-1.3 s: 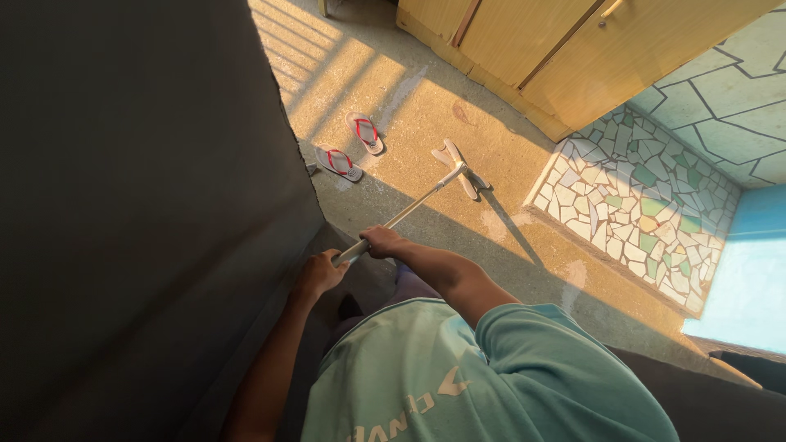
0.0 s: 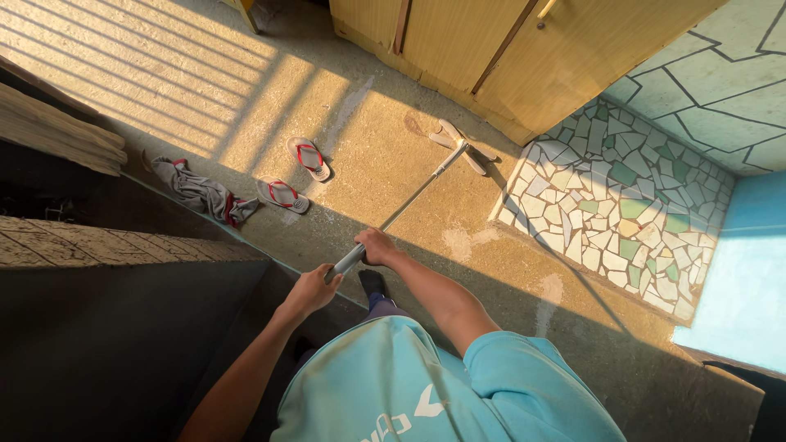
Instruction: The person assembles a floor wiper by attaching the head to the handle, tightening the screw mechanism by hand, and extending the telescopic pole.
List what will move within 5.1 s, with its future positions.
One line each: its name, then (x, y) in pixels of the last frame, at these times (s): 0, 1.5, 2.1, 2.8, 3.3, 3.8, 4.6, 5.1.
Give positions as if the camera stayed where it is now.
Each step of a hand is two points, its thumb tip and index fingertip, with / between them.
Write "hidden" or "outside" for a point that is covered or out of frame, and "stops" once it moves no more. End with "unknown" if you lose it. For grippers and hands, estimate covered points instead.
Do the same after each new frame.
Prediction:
long-handled floor wiper with X-shaped head: (403, 207) (334, 254) (389, 209) (395, 202) (393, 189) (371, 178) (360, 195) (381, 201)
left hand: (342, 275)/(333, 265) (264, 343)/(257, 321) (320, 293)/(312, 274) (325, 280)/(315, 261) (321, 265)/(314, 246) (308, 247)/(305, 227) (292, 256)/(292, 240) (321, 265)/(320, 244)
right hand: (362, 251)/(358, 247) (296, 303)/(294, 298) (342, 256)/(338, 254) (351, 251)/(349, 251) (345, 233)/(343, 235) (332, 221)/(329, 213) (322, 239)/(322, 227) (340, 245)/(340, 230)

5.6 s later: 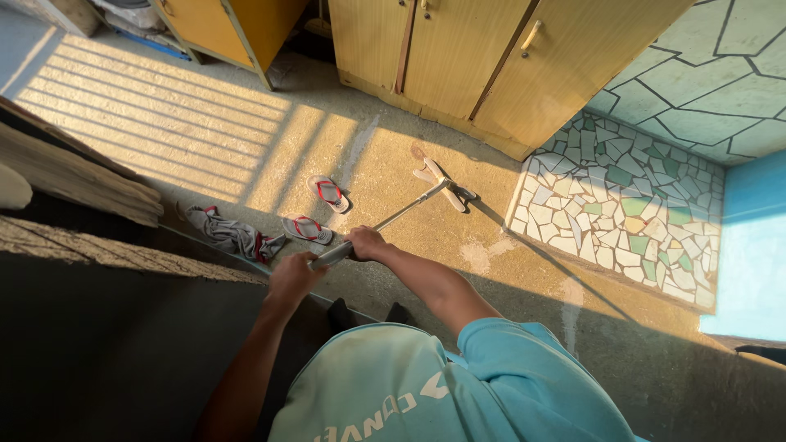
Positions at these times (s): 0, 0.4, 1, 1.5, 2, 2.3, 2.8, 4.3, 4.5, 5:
long-handled floor wiper with X-shaped head: (391, 219) (387, 228) (389, 220) (412, 202) (407, 201) (394, 217) (386, 228) (446, 202) (440, 210) (402, 227)
left hand: (329, 270)/(318, 262) (314, 254)/(308, 256) (320, 267)/(314, 274) (361, 233)/(356, 237) (349, 237)/(343, 243) (315, 243)/(311, 248) (297, 258)/(294, 258) (381, 236)/(376, 240) (376, 233)/(369, 235) (320, 248)/(313, 251)
right hand: (345, 255)/(349, 248) (342, 260)/(343, 254) (353, 261)/(350, 258) (378, 238)/(380, 220) (370, 241)/(372, 224) (347, 255)/(352, 235) (350, 260)/(339, 249) (401, 243)/(400, 226) (395, 241)/(396, 228) (360, 250)/(358, 244)

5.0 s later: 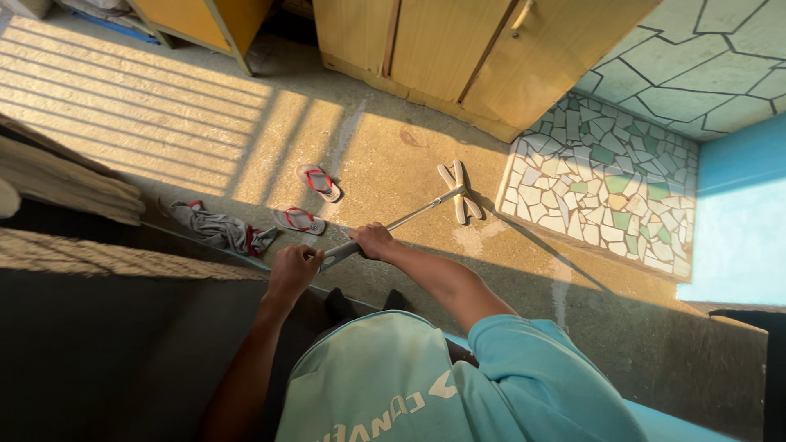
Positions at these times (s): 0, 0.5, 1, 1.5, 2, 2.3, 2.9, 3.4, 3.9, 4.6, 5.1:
long-handled floor wiper with X-shaped head: (402, 220) (376, 229) (373, 233) (395, 224) (395, 219) (390, 219) (433, 192) (461, 179) (464, 189) (394, 269) (321, 338)
left hand: (324, 252)/(317, 256) (319, 307)/(305, 294) (305, 294)/(295, 287) (336, 287)/(324, 283) (342, 285)/(330, 280) (340, 283)/(329, 279) (402, 243)/(394, 245) (437, 241)/(423, 236) (439, 265)/(426, 262) (341, 342)/(335, 325) outside
right hand: (360, 246)/(358, 239) (343, 275)/(335, 273) (339, 271)/(332, 268) (364, 257)/(358, 248) (365, 247)/(357, 247) (364, 252)/(355, 250) (409, 221)/(407, 218) (436, 212)/(433, 208) (439, 228)/(437, 228) (369, 295)/(359, 293) (291, 380)/(273, 380)

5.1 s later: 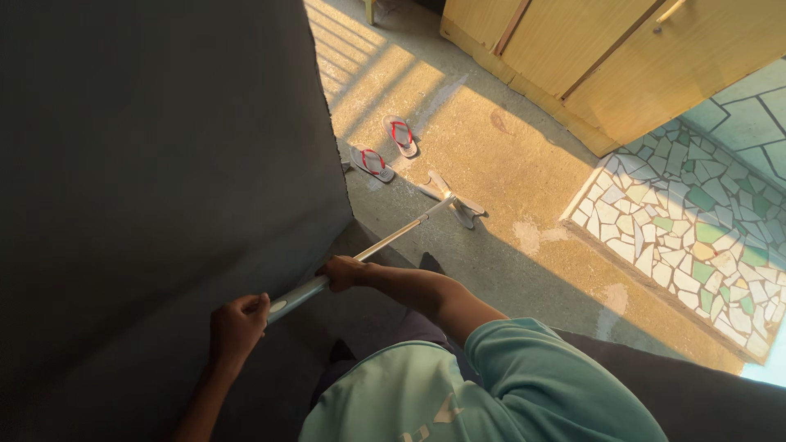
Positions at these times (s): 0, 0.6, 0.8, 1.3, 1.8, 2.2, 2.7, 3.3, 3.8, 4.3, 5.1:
long-handled floor wiper with X-shaped head: (375, 248) (483, 213) (507, 198) (526, 163) (523, 160) (497, 169) (473, 170) (442, 167) (460, 192) (452, 181) (466, 162)
left hand: (269, 300)/(268, 301) (427, 262)/(421, 249) (459, 256)/(454, 238) (484, 196)/(480, 188) (506, 181)/(509, 184) (463, 221)/(486, 210) (444, 247)/(452, 245) (415, 221)/(422, 221) (436, 246)/(437, 247) (424, 241)/(428, 244) (431, 224)/(441, 227)
right hand: (332, 283)/(316, 278) (443, 245)/(441, 242) (470, 230)/(467, 228) (488, 186)/(502, 169) (526, 189)/(510, 186) (459, 229)/(463, 233) (431, 250)/(445, 245) (392, 232)/(404, 235) (402, 259)/(423, 264) (400, 238)/(419, 251) (411, 218)/(425, 230)

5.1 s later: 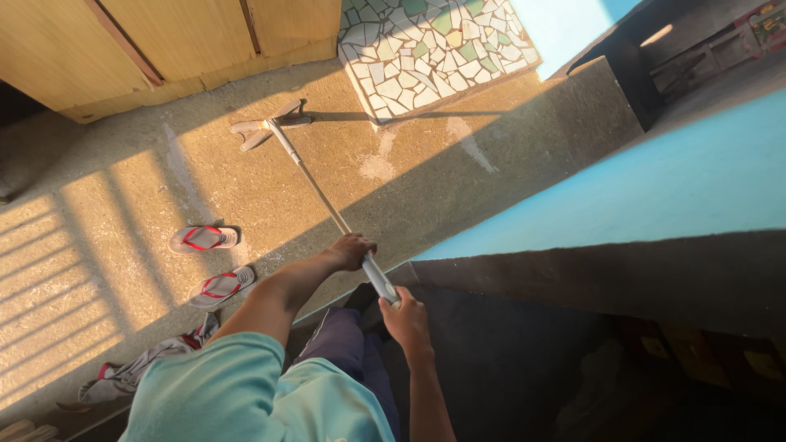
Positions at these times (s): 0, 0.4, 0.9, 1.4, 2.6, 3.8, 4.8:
long-handled floor wiper with X-shaped head: (327, 203) (365, 245) (358, 241) (336, 198) (333, 200) (357, 228) (353, 223)
left hand: (362, 264)/(369, 256) (399, 299)/(417, 283) (393, 299)/(397, 295) (372, 260)/(374, 253) (384, 244)/(377, 237) (401, 263)/(394, 262) (391, 259)/(394, 259)
right hand: (379, 299)/(393, 288) (430, 334)/(441, 324) (421, 341)/(433, 333) (388, 291)/(403, 283) (393, 279)/(411, 270) (489, 294)/(471, 324) (481, 295)/(468, 320)

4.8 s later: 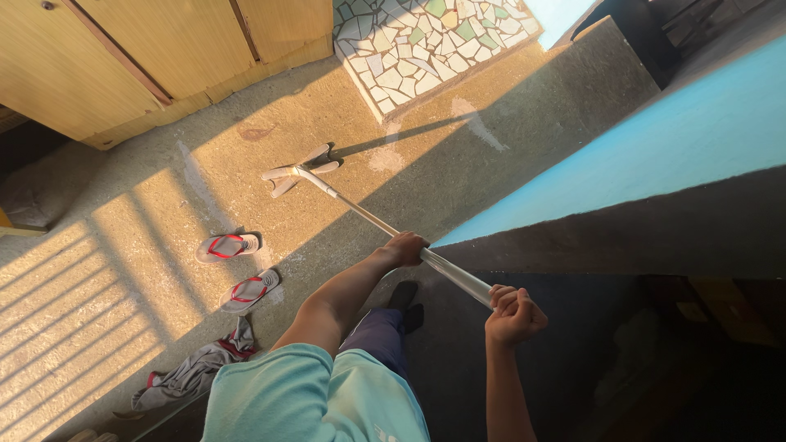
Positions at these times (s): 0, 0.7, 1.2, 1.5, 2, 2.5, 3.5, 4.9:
long-handled floor wiper with X-shaped head: (382, 225) (345, 201) (343, 200) (346, 210) (389, 233) (364, 232) (313, 197) (360, 239)
left hand: (422, 256)/(424, 256) (381, 232)/(377, 229) (391, 237)/(386, 223) (394, 235)/(385, 231) (442, 261)/(436, 255) (411, 272)/(416, 265) (340, 227)/(345, 221) (403, 271)/(401, 267)
right hand: (521, 290)/(510, 317) (444, 254)/(430, 277) (439, 246)/(426, 269) (432, 248)/(422, 270) (520, 274)/(511, 310) (482, 296)/(475, 319) (382, 253)/(380, 271) (472, 297)/(464, 317)

